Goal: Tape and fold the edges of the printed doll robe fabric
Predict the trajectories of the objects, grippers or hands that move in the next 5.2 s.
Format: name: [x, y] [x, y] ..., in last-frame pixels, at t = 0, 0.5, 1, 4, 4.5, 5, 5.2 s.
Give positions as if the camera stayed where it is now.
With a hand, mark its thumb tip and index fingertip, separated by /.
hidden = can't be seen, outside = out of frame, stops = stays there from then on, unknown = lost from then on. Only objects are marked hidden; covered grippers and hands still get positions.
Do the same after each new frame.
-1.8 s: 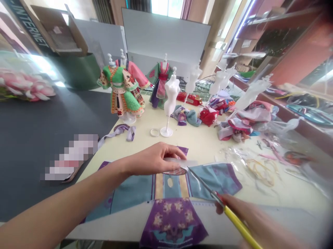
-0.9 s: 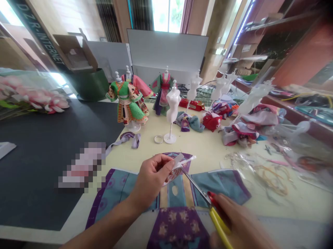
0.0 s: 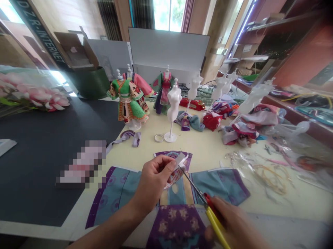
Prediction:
scissors with red and yellow handles: [206, 204] [205, 204] [206, 205] [219, 169] [205, 142] [201, 138] [200, 138]
roll of white double-sided tape: [172, 176] [172, 177] [172, 179] [134, 150] stops
short strip of white tape: [180, 158] [178, 158] [178, 160] [166, 156] [166, 153] [169, 155] [170, 156]
left hand: [178, 161]/[176, 168] [176, 160]/[175, 167] [176, 162]/[175, 167] [166, 159]/[165, 164] [166, 159]/[166, 161] [169, 163]/[167, 165] [170, 164]/[169, 166]
right hand: [209, 219]/[206, 216] [209, 219]/[207, 218] [210, 215]/[209, 220] [222, 180]/[222, 167] [209, 146]/[208, 140] [205, 142]/[202, 137] [203, 141]/[200, 137]

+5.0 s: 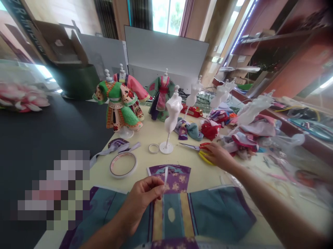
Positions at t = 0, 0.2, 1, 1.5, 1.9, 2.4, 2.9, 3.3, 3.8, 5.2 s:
short strip of white tape: [166, 175] [167, 176] [176, 188] [188, 187] [194, 182] [195, 179] [195, 180] [193, 175] [191, 175] [194, 172]
left hand: [166, 186]/[164, 187] [168, 187]/[166, 190] [174, 200]/[172, 200] [169, 193]/[173, 186] [174, 208]/[175, 206] [189, 175]/[191, 170] [191, 181]/[197, 179] [190, 178]/[195, 178] [189, 174]/[196, 173] [192, 172]/[198, 170]
right hand: [204, 154]/[201, 148] [203, 154]/[200, 149] [177, 180]/[180, 185] [193, 180]/[194, 187] [197, 169]/[201, 175] [198, 167]/[200, 172] [198, 167]/[198, 171] [197, 166]/[196, 171] [198, 162]/[193, 160] [201, 162]/[197, 160]

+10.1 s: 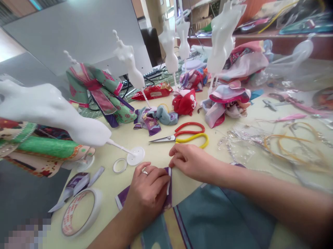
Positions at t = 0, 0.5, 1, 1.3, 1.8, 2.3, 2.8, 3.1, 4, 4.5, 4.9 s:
left hand: [165, 179]/[171, 180] [164, 179]/[172, 181] [164, 179]/[172, 181] [165, 178]/[172, 180] [166, 178]/[172, 180] [165, 185]/[171, 184] [165, 193]/[170, 196] [167, 196]/[171, 199] [166, 197]/[170, 200] [165, 198]/[170, 200] [167, 200]/[169, 202]
right hand: [177, 159]/[171, 156] [177, 159]/[171, 157] [177, 159]/[171, 157] [176, 165]/[169, 164] [178, 174]/[175, 177] [177, 172]/[171, 174] stops

